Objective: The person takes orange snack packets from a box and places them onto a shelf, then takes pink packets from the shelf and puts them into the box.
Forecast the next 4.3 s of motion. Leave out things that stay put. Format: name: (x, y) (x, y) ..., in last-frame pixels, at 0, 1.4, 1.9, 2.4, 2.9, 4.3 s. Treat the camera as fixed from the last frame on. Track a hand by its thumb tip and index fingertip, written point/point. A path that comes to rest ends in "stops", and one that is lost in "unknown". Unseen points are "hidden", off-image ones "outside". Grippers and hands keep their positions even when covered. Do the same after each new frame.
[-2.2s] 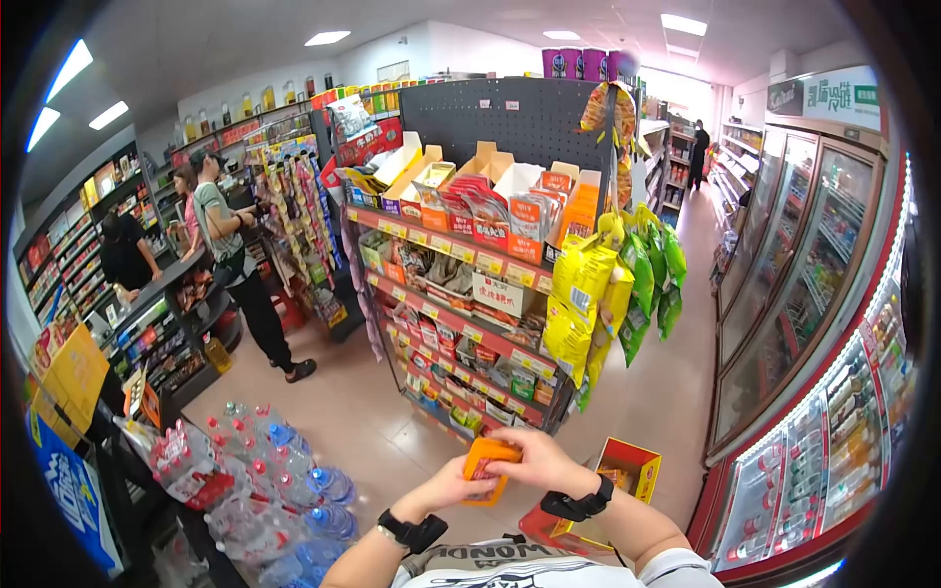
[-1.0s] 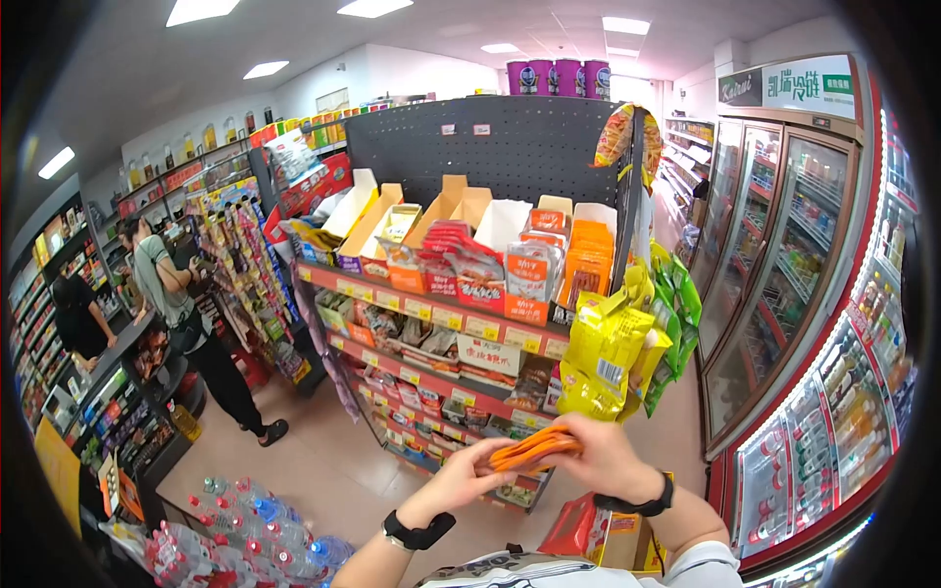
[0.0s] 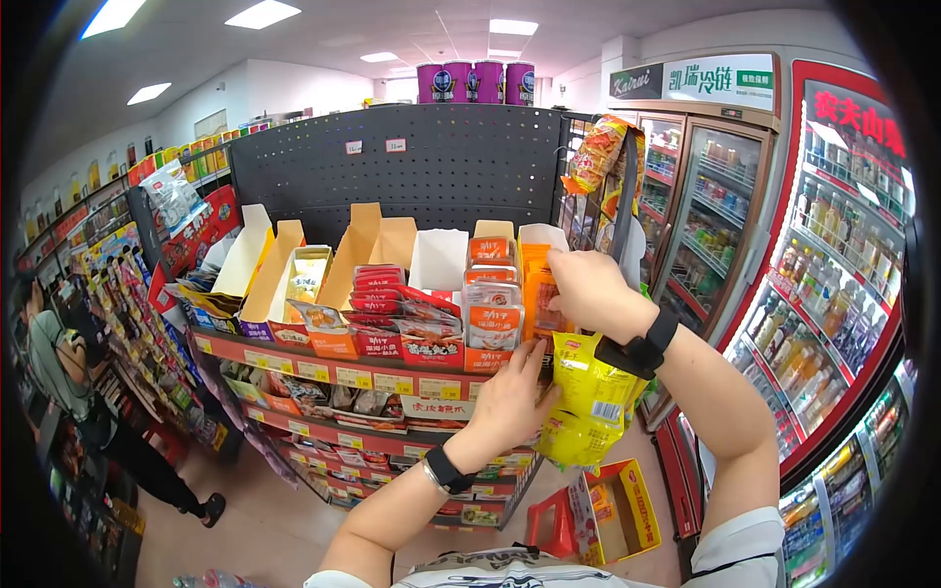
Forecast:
left hand: (554, 389)/(539, 340) (541, 397)/(545, 353) (544, 393)/(545, 350) (549, 398)/(545, 334) (542, 409)/(538, 347) (600, 530)/(597, 517)
right hand: (560, 300)/(562, 274) (550, 309)/(547, 307) (558, 313)/(559, 305) (554, 308)/(553, 296) (575, 348)/(576, 332) (668, 531)/(669, 531)

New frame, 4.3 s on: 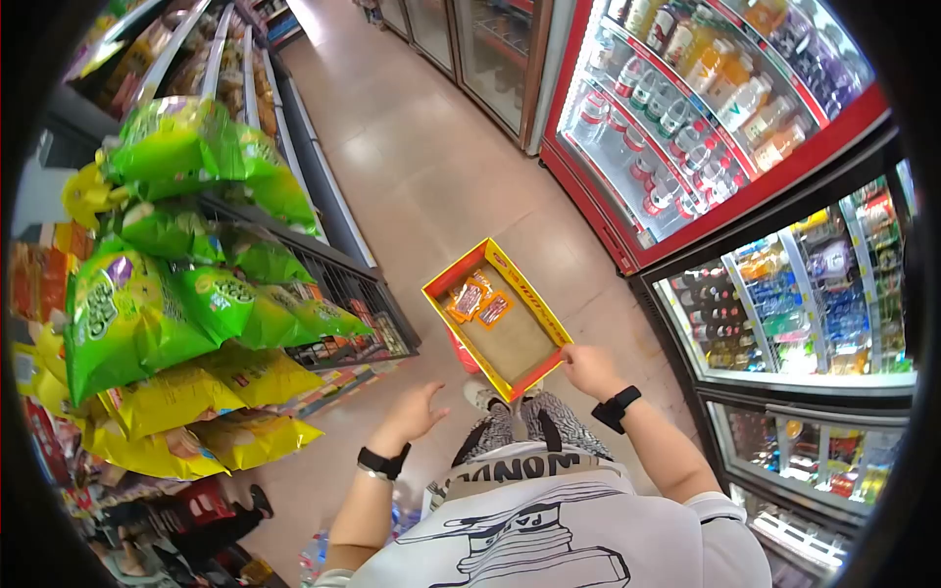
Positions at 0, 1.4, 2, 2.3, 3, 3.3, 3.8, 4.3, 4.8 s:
bunch of orange snack packets: hidden (472, 304) (474, 359) (460, 372) (490, 357) (467, 371) (463, 386) (457, 378) (536, 329)
orange snack packet: (494, 310) hidden (485, 293) (489, 309) (483, 326) hidden hidden hidden hidden
pair of orange snack packets: (468, 300) (468, 300) (468, 300) (468, 300) (468, 300) (468, 300) (475, 298) (490, 318) (530, 321)
left hand: (448, 412)/(441, 387) (479, 360)/(474, 350) (475, 359)/(475, 356) (464, 369)/(466, 367) (495, 358)/(493, 351) (474, 370)/(477, 369) (469, 385)/(475, 385) (461, 376)/(467, 377) (520, 325)/(550, 320)
right hand: (566, 364)/(568, 361) (482, 303)/(482, 300) (487, 309)/(493, 293) (503, 306)/(508, 294) (495, 332)/(498, 326) (474, 294)/(481, 292) (480, 291)/(491, 293) (501, 312)/(502, 302) (545, 296)/(536, 289)

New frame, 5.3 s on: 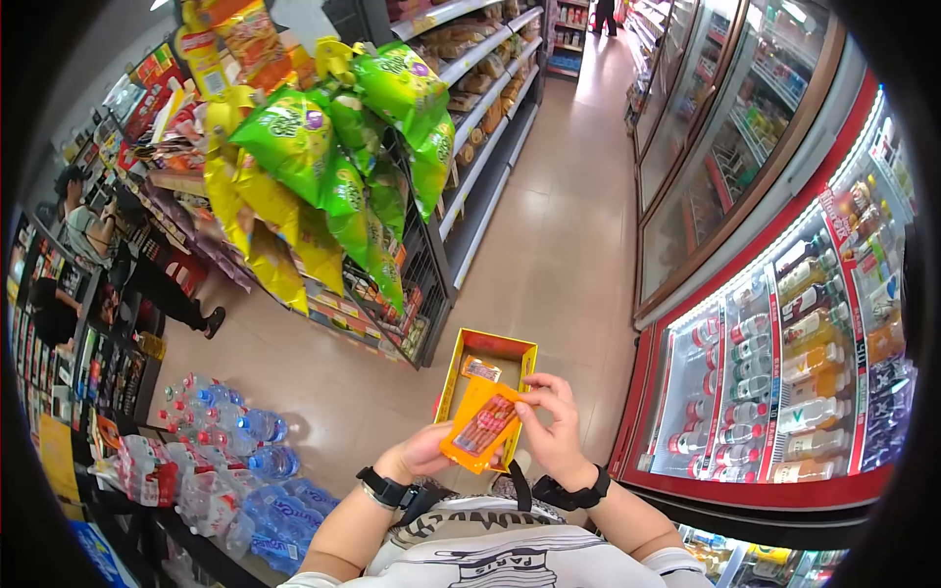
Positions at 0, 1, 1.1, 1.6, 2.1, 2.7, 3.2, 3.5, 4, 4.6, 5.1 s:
bunch of orange snack packets: (484, 426) (250, 450) (250, 443) (256, 387) (185, 270) (178, 114) (202, 114) (202, 116) (231, 105) (226, 107) (148, 144)
left hand: (470, 423)/(500, 429) (260, 462)/(274, 452) (262, 455)/(274, 444) (267, 411)/(276, 394) (186, 296)/(207, 244) (211, 200)/(210, 142) (203, 211)/(204, 157) (203, 206)/(201, 147) (209, 204)/(203, 144) (218, 207)/(215, 151) (209, 203)/(189, 144)
right hand: (521, 407)/(521, 397) (247, 445)/(238, 418) (240, 443)/(237, 412) (240, 392)/(245, 363) (184, 284)/(176, 255) (186, 101)/(186, 87) (210, 103)/(211, 83) (209, 104)/(211, 84) (237, 124)/(237, 115) (235, 109)/(234, 104) (158, 165)/(148, 152)

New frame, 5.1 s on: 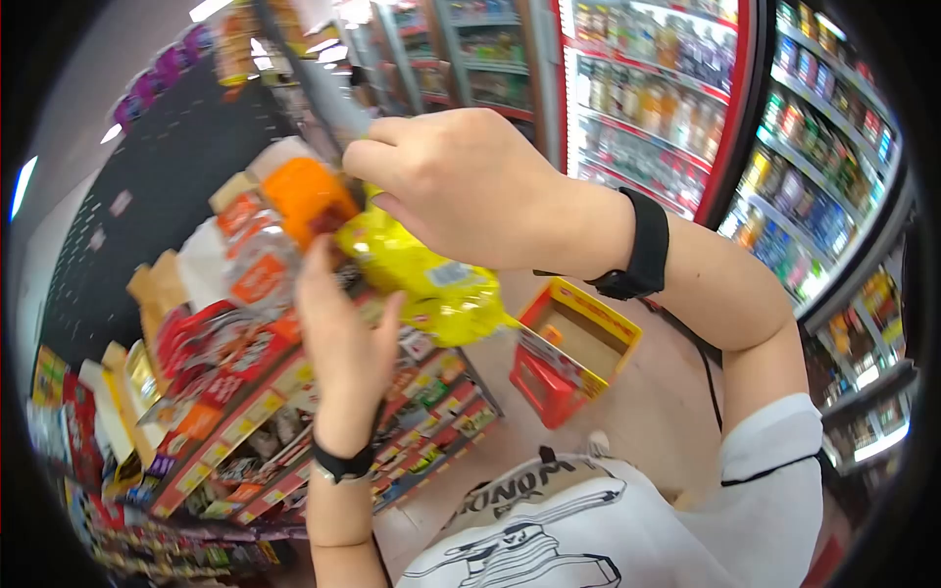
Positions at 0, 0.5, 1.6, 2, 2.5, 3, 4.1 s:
orange snack packet: (550, 334) (550, 334) (550, 334) (550, 334) (539, 338) (548, 346) (601, 269)
left hand: (390, 299)/(326, 241) (549, 373)/(549, 348) (577, 391)/(564, 381) (594, 366)/(585, 361) (608, 354)/(600, 348) (602, 363)/(598, 359) (599, 276)/(590, 274)
right hand: (402, 198)/(392, 176) (677, 302)/(676, 290) (644, 321)/(640, 316) (596, 315)/(592, 314) (545, 331)/(543, 329) (556, 337)/(553, 337) (615, 251)/(607, 255)

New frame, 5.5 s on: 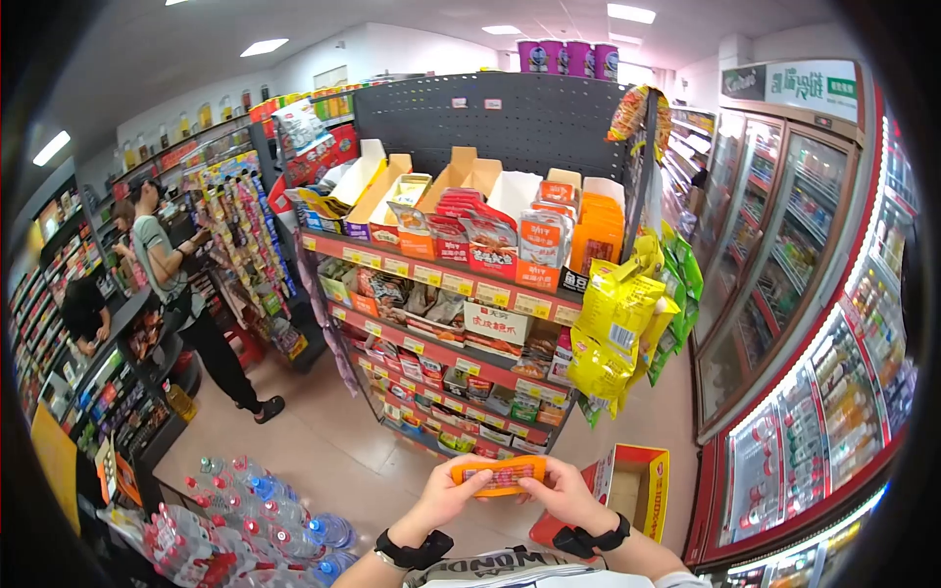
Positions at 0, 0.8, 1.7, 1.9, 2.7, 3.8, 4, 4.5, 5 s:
orange snack packet: (498, 475) (630, 262) (587, 253) stops
left hand: (488, 472)/(495, 463) (571, 323)/(569, 286) (607, 341)/(614, 283) (602, 340)/(608, 282) (490, 162)/(497, 162) (528, 208)/(540, 214) (519, 207)/(548, 209) (524, 200)/(534, 206) (530, 212)/(541, 216)
right hand: (523, 482)/(518, 469) (661, 267)/(659, 251) (597, 253)/(593, 248) (591, 254)/(593, 246) (579, 167)/(570, 163) (559, 188)/(565, 190) (550, 198)/(552, 200) (572, 220)/(561, 218) (570, 220)/(560, 200)

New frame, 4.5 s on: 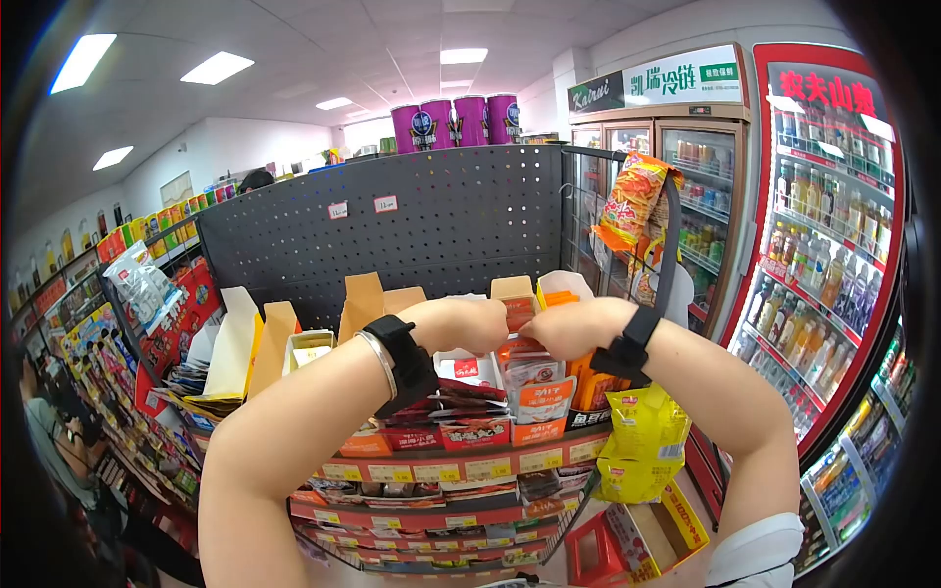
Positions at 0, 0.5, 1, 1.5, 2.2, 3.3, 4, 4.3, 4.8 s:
gold and white snack packet: (312, 356) (312, 356) (312, 356) (312, 356) (312, 356) (313, 382) (267, 407) (283, 410) hidden
left hand: (491, 345)/(498, 343) (511, 362)/(514, 354) (528, 337)/(515, 312) (412, 450)/(413, 350) (247, 401)/(245, 346) (297, 367)/(298, 345) (244, 396)/(251, 372) (178, 374)/(182, 347) (191, 424)/(190, 394)
right hand: (552, 345)/(530, 343) (573, 360)/(541, 331) (565, 398)/(540, 333) (518, 422)/(490, 400) (378, 436)/(382, 357) (330, 433)/(301, 396) (292, 422)/(263, 368) (290, 404)/(283, 387) (225, 401)/(214, 384)

